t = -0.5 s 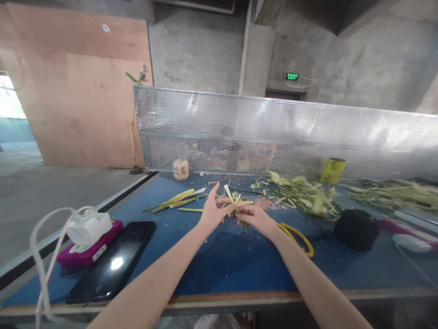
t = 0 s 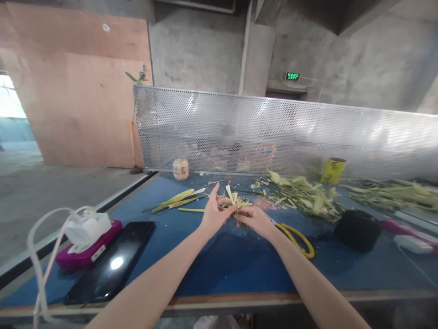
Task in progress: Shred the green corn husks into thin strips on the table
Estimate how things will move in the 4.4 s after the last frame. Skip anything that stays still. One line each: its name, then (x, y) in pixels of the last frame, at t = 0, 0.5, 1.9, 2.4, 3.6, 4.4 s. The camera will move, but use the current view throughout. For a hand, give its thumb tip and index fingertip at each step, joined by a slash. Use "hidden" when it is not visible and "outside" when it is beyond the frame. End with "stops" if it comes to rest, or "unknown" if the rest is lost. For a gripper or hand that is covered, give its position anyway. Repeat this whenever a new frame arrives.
small knotted corn husk bundle: (236, 207) (219, 196) (239, 239) stops
long green corn husk leaf: (183, 201) (183, 201) (183, 201) (189, 199) (208, 182) (198, 173)
left hand: (237, 204)/(217, 183) (221, 191)/(203, 181) (209, 214)/(213, 193) (188, 202)/(186, 185) (205, 188)/(203, 182) (195, 185)/(185, 168)
right hand: (235, 216)/(233, 222) (243, 203)/(236, 208) (249, 212)/(242, 211) stops

